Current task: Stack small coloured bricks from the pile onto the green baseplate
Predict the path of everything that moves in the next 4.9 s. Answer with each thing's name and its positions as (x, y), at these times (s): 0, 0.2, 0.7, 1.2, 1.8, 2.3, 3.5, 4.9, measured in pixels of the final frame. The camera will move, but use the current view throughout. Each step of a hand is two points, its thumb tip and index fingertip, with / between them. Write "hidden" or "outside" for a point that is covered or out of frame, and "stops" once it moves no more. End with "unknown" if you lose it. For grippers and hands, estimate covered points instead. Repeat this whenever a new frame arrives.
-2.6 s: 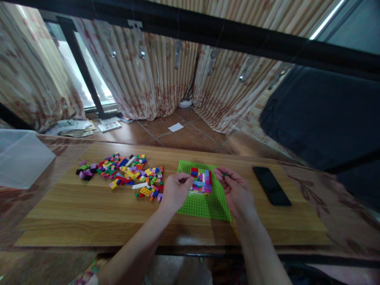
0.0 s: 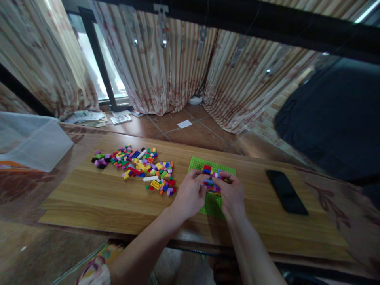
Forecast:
left hand: (205, 186)/(211, 178) (204, 186)/(211, 178) (200, 180)/(207, 174) (169, 156)/(172, 153) (170, 160)/(173, 157) (172, 163)/(176, 161) (196, 182)/(203, 175) (198, 185)/(206, 175)
right hand: (213, 176)/(220, 174) (212, 176)/(220, 174) (238, 172)/(239, 176) (183, 194)/(179, 189) (170, 194)/(168, 192) (176, 192)/(170, 189) (212, 172)/(209, 171) (204, 172)/(207, 171)

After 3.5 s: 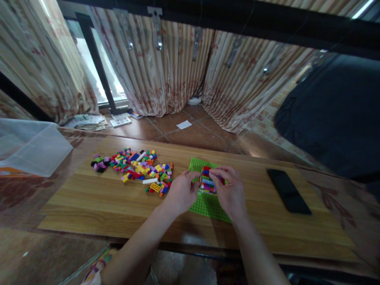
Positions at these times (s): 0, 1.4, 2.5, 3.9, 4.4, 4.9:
small lilac brick: (170, 193) (170, 193) (170, 193) (171, 193) (191, 177) (191, 179)
left hand: (196, 184)/(202, 176) (198, 186)/(206, 176) (196, 187)/(207, 175) (164, 163)/(169, 155) (192, 180)/(195, 177) (194, 182)/(195, 184)
right hand: (212, 173)/(208, 173) (203, 173)/(207, 173) (203, 173)/(207, 173) (170, 197)/(166, 193) (194, 176)/(191, 176) (195, 179)/(193, 180)

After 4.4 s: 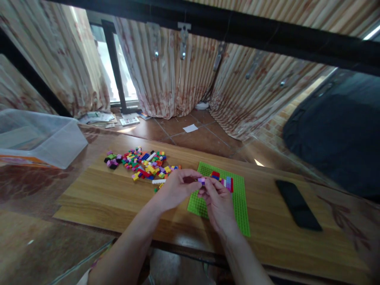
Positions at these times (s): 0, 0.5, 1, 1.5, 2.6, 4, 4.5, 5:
small lilac brick: (202, 180) (202, 182) (198, 176) (201, 181) (202, 182) (206, 179) (210, 178) (203, 175)
left hand: (204, 184)/(206, 181) (205, 185)/(205, 187) (201, 180)/(200, 183) (203, 186)/(204, 186) (203, 186)/(205, 187) (209, 183)/(209, 185) (213, 180)/(212, 182) (208, 177)/(207, 179)
right hand: (206, 179)/(202, 180) (207, 183)/(204, 184) (232, 174)/(229, 175) (219, 179)/(217, 180) (218, 179)/(218, 181) (219, 179)/(217, 179) (229, 177)/(227, 178) (217, 180)/(217, 180)

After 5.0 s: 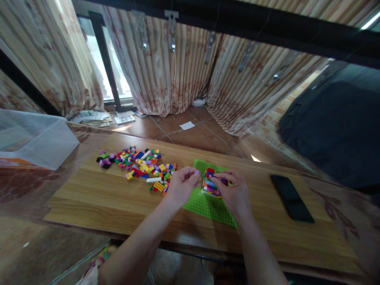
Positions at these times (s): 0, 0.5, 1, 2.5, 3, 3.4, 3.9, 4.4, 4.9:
small lilac brick: (198, 173) (196, 172) (195, 172) (202, 182) (203, 180) (202, 177) (205, 182) (220, 178) (214, 180)
left hand: (202, 174)/(202, 176) (201, 173)/(200, 177) (199, 174)/(199, 176) (206, 184)/(209, 186) (205, 183)/(208, 186) (204, 178)/(206, 182) (211, 180)/(210, 186) (204, 176)/(206, 178) (203, 179)/(205, 179)
right hand: (212, 177)/(212, 177) (212, 174)/(216, 176) (219, 175)/(218, 177) (215, 180)/(210, 178) (216, 180)/(211, 177) (217, 182)/(213, 175) (208, 186)/(205, 180) (221, 178)/(221, 177) (215, 178)/(215, 179)

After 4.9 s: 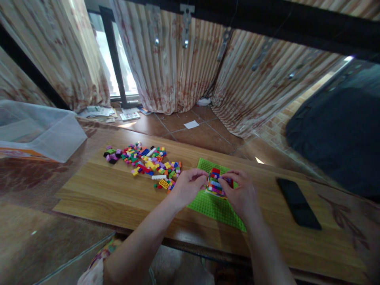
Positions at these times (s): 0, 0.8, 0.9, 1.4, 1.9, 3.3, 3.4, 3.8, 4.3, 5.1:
left hand: (209, 178)/(211, 179) (207, 177)/(210, 178) (207, 177)/(210, 178) (206, 178)/(208, 178) (205, 176)/(207, 176) (186, 162)/(187, 161) (193, 170)/(194, 169) (198, 171)/(196, 179) (202, 178)/(199, 185) (205, 179)/(210, 180)
right hand: (220, 178)/(220, 179) (232, 172)/(233, 169) (231, 172)/(233, 168) (221, 174)/(224, 170) unknown

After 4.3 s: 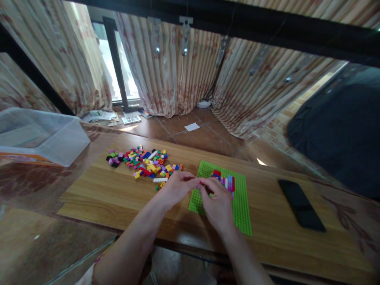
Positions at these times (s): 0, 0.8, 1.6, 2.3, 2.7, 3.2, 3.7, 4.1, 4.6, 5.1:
left hand: (203, 180)/(200, 188) (206, 181)/(211, 182) (215, 187)/(223, 184) (215, 189)/(220, 183) (215, 189)/(221, 185) (215, 190)/(218, 183) (214, 190)/(217, 183) (201, 165)/(207, 169) (201, 164)/(215, 172) (213, 179)/(213, 175)
right hand: (201, 185)/(196, 181) (230, 181)/(227, 180) (223, 181)/(220, 180) (222, 179)/(222, 180) (223, 178)/(221, 180) (224, 178)/(221, 181) (225, 178)/(221, 182) (232, 178)/(227, 178) (206, 185)/(203, 180) (234, 177)/(229, 178)

